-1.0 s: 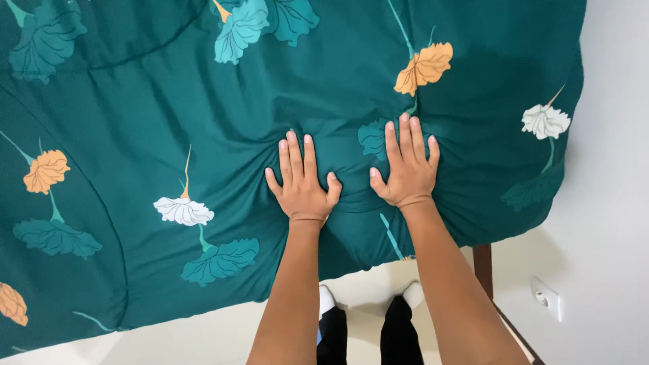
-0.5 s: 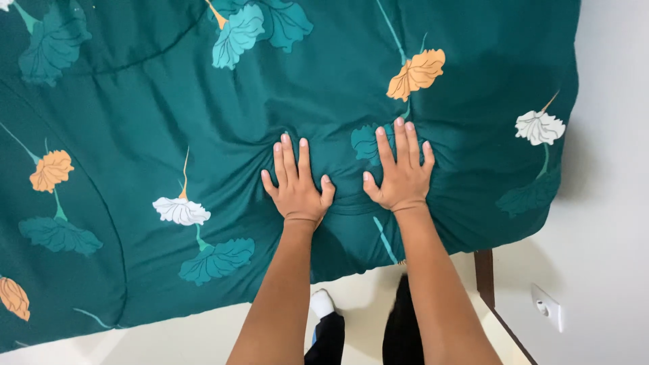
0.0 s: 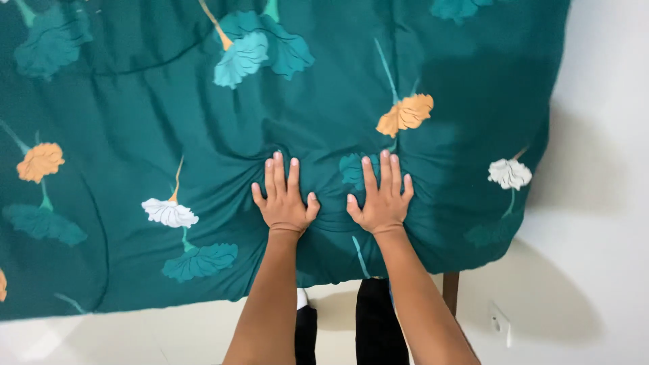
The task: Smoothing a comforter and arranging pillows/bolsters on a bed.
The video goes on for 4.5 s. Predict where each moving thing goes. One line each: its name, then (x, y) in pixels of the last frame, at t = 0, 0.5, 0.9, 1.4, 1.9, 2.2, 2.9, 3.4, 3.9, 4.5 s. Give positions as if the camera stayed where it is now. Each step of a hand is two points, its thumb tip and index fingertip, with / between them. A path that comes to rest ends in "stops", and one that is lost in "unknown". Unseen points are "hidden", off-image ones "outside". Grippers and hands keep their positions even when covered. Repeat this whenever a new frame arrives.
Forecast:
teal floral-covered mattress: (284, 137) (281, 131) (289, 133) (287, 142) (283, 138) (282, 133) (310, 127) (301, 131) (294, 129) (272, 139)
left hand: (310, 189)/(290, 159) (312, 188)/(294, 157) (314, 191)/(296, 157) (314, 196)/(296, 160) (319, 198)/(299, 163) (326, 191)/(303, 159) (432, 159)/(401, 123) (429, 172)/(405, 134) (383, 168)/(361, 138) (299, 224)/(275, 201)
right hand: (351, 193)/(366, 158) (352, 193)/(369, 158) (355, 194)/(372, 159) (357, 199)/(371, 163) (369, 196)/(372, 168) (389, 181)/(386, 155) (566, 66)/(585, 27) (523, 87)/(547, 48) (458, 97)/(455, 97) (358, 174)/(355, 147)

